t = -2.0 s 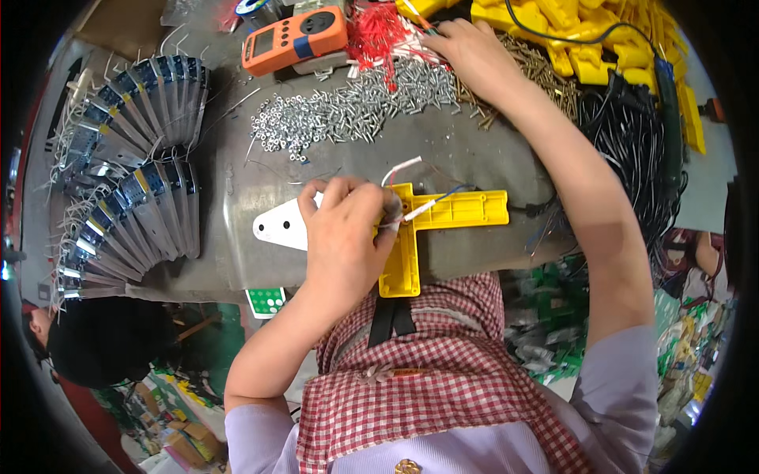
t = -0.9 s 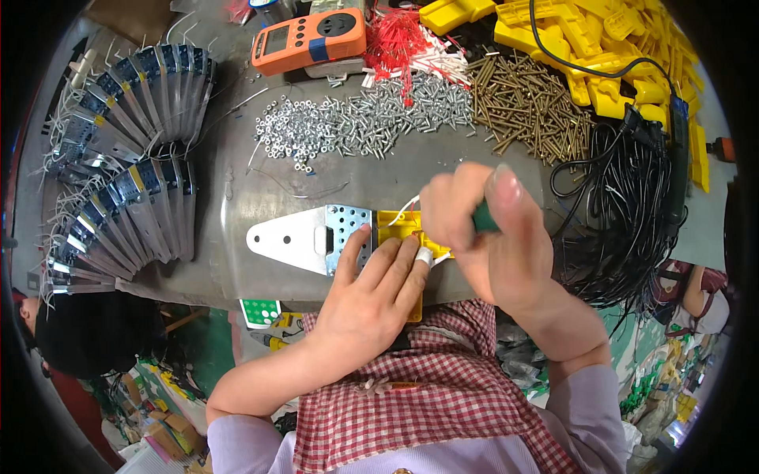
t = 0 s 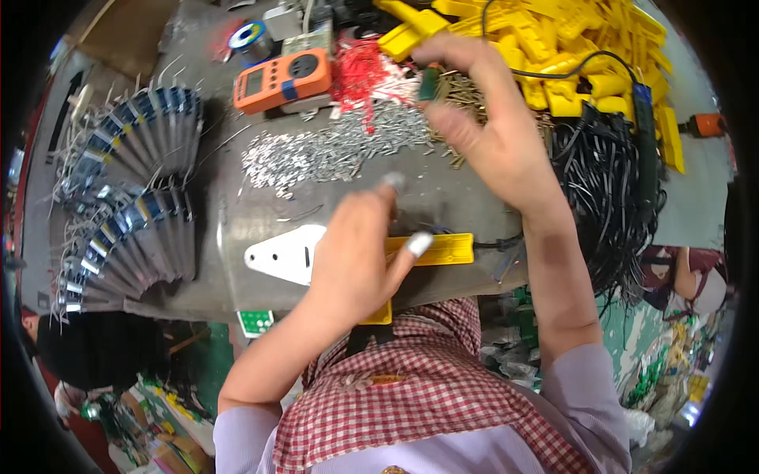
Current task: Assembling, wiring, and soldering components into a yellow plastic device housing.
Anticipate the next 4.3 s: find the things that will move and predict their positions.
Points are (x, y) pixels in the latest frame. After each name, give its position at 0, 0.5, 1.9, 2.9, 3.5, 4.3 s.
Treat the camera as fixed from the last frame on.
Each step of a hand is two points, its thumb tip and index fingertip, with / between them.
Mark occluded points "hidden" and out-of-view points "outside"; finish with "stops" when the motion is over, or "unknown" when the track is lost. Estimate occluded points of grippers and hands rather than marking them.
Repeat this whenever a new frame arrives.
small green-handled screwdriver: (429, 83) (433, 116) stops
yellow device body with metal heating plate: (389, 251) (363, 248) (354, 230) stops
black power cord: (498, 244) (484, 243) (498, 187) (505, 181) stops
yellow plastic housing shell: hidden hidden (410, 28) (444, 64) (428, 67) (428, 67)
left hand: (412, 242)/(393, 187) (391, 279)/(415, 235) (379, 296)/(376, 261) (376, 300)/(377, 264) stops
right hand: (428, 112)/(429, 58) (477, 258)/(480, 238) (388, 230)/(367, 220) (498, 63)/(479, 55) (606, 20)/(602, 6) (573, 1)/(586, 14)

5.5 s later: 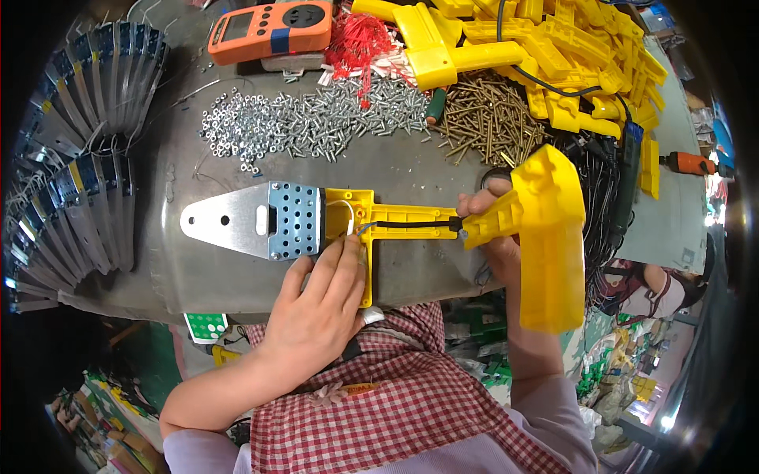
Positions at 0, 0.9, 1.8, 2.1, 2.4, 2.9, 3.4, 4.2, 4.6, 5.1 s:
yellow device body with metal heating plate: (332, 219) (304, 232) (321, 240) (302, 248) (302, 248) (302, 248) (302, 248) (302, 248) (302, 248) (325, 250)
yellow plastic housing cover: (543, 219) (349, 238) (370, 232) (338, 248) (338, 248) (338, 248) (338, 248) (338, 248) (338, 248) (346, 263)
left hand: (357, 317)/(355, 264) (346, 252)/(337, 188) (365, 246)/(360, 192) (333, 174)/(338, 160) (337, 164)/(351, 150) (319, 332)/(329, 306) (342, 335)/(345, 313) (298, 184)/(302, 160) (299, 169)/(317, 152) (416, 205)/(435, 169)
right hand: (494, 238)/(489, 181) (399, 239)/(393, 196) (401, 138)/(395, 134) (394, 133)/(395, 123) (390, 312)/(388, 294) (374, 325)/(378, 306) (335, 194)/(322, 171) (364, 146)/(360, 138) (426, 179)/(427, 161) (433, 257)/(430, 233)

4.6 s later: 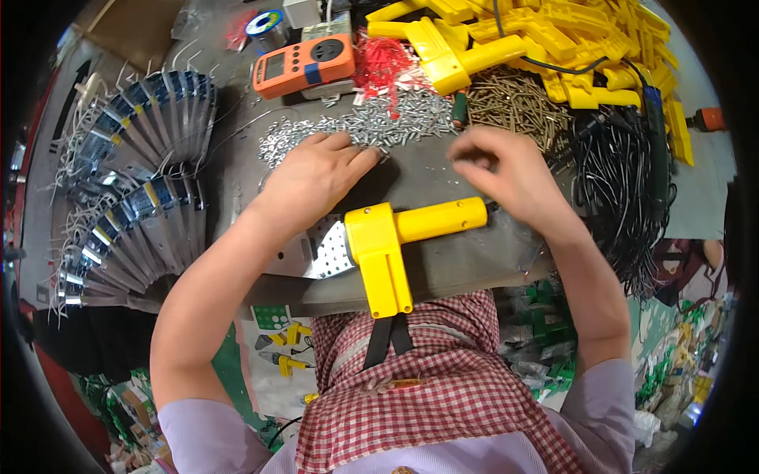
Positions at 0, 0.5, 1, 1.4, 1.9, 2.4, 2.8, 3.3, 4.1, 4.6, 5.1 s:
yellow device body with metal heating plate: (350, 237) (374, 239) (370, 226) (368, 225) (380, 234) (380, 234) (370, 235) (372, 235) (373, 232) (374, 238) (377, 239)
yellow plastic housing cover: (382, 239) (394, 250) (402, 265) (404, 277) (406, 269) (406, 269) (390, 243) (385, 264) (407, 246) (399, 240) (400, 236)
dark green electric screwdriver: (656, 148) (656, 148) (656, 148) (656, 148) (656, 148) (656, 148) (656, 148) (656, 148) (652, 182) (605, 196) (613, 221)
long brass screw: hidden hidden hidden hidden (477, 125) (458, 178) (392, 186) hidden hidden hidden hidden
long brass screw: hidden hidden hidden hidden (484, 127) (466, 179) (425, 276) hidden hidden hidden hidden
left hand: (351, 177)/(365, 161) (456, 199)/(470, 165) (446, 198)/(463, 176) (438, 214)/(456, 195) (439, 195)/(444, 178) (436, 200)/(453, 161) (386, 200)/(399, 185) (393, 217)/(429, 190) (447, 246)/(453, 208) (457, 250)/(460, 210) (461, 251)/(462, 218)
right hand: (462, 174)/(461, 158) (479, 248)/(472, 223) (485, 241)/(479, 222) (488, 242)/(479, 224) (477, 133)/(478, 118) (462, 193)/(459, 178) (440, 278)/(446, 268) (419, 259)/(423, 250) (646, 187)/(634, 147) (557, 232)/(561, 127) (585, 223)/(584, 117)

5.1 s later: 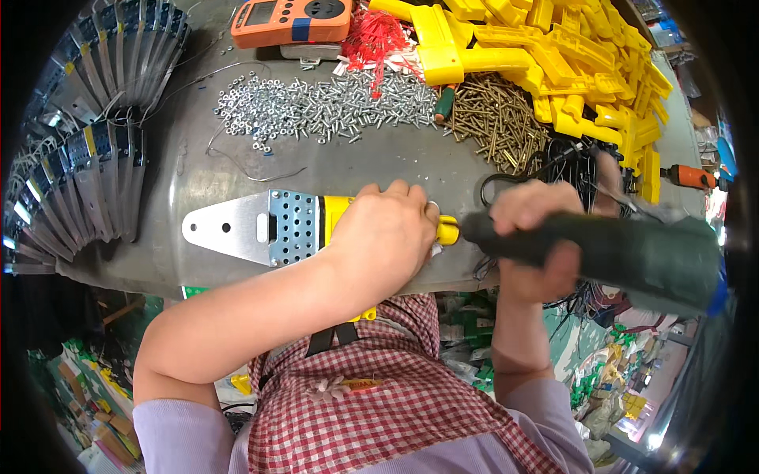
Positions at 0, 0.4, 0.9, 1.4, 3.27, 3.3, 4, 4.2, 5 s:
yellow device body with metal heating plate: (325, 225) (323, 219) (343, 183) (346, 187) (346, 258) (344, 257) (342, 254) (342, 256) (344, 250)
yellow plastic housing cover: (350, 225) (359, 241) (386, 210) (394, 214) (372, 275) (371, 276) (371, 269) (375, 265) (378, 259)
dark green electric screwdriver: (593, 251) (585, 233) (592, 334) (539, 350) (546, 247) (545, 247) (531, 227) (538, 206) (509, 228)
left hand: (415, 249)/(420, 215) (400, 247)/(410, 212) (427, 199)/(419, 176) (440, 207)/(415, 177) (347, 282)/(388, 252) (348, 282)/(386, 254) (346, 284)/(384, 257) (336, 291)/(352, 222) (318, 237)/(307, 176)
right hand: (579, 253)/(580, 144) (546, 277)/(556, 146) (560, 353)/(564, 237) (459, 389)/(519, 235) (427, 294)/(485, 113) (436, 272)/(484, 103) (420, 277)/(452, 150) (604, 214)/(569, 131) (563, 218)/(544, 188)

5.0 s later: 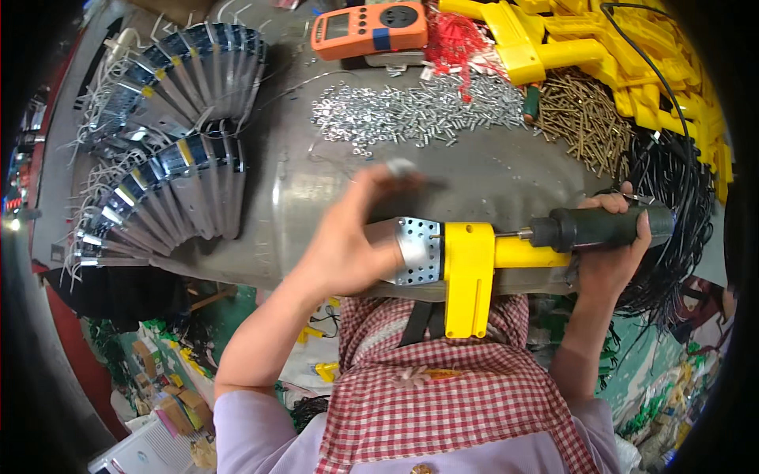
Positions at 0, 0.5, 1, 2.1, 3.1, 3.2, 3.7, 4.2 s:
dark green electric screwdriver: (595, 228) (592, 229) (593, 231) (601, 234) (615, 248) (603, 253) stops
left hand: (416, 237)/(404, 181) (352, 176)/(358, 170) (407, 248)/(400, 240) (404, 242)/(410, 235) (426, 270)/(430, 205) (420, 273)/(425, 205) (350, 164)/(341, 146) (359, 195)/(362, 186)
right hand: (644, 217)/(626, 185) (641, 216)/(621, 182) (642, 224)/(628, 189) (648, 230)/(635, 192) (663, 242)/(650, 196) (653, 246)/(639, 199) stops

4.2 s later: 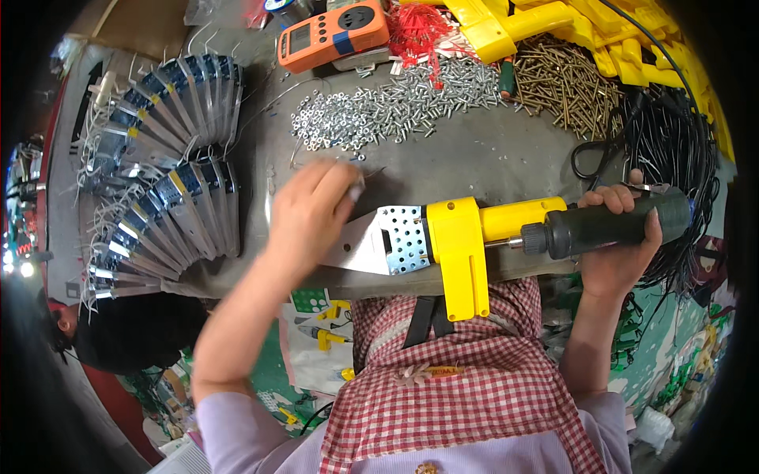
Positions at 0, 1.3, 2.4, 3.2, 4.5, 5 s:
yellow device body with metal heating plate: (427, 235) (425, 232) (271, 211) (278, 187) (233, 213) (296, 343)
black power cord: (589, 162) (589, 162) outside (249, 41) outside (269, 355)
yellow plastic housing cover: (461, 239) (460, 237) (264, 180) (257, 158) (229, 194) (302, 342)
dark green electric screwdriver: (602, 226) (610, 232) (708, 131) (708, 131) (708, 131) hidden
left hand: (349, 198)/(350, 190) (414, 269)/(415, 255) (263, 251)/(245, 230) (340, 313)/(333, 298) (225, 152)/(176, 98) (274, 362)/(272, 357)
right hand: (653, 213)/(635, 167) (657, 225)/(641, 185) outside (336, 291)/(324, 285) (352, 53)/(314, 34) outside

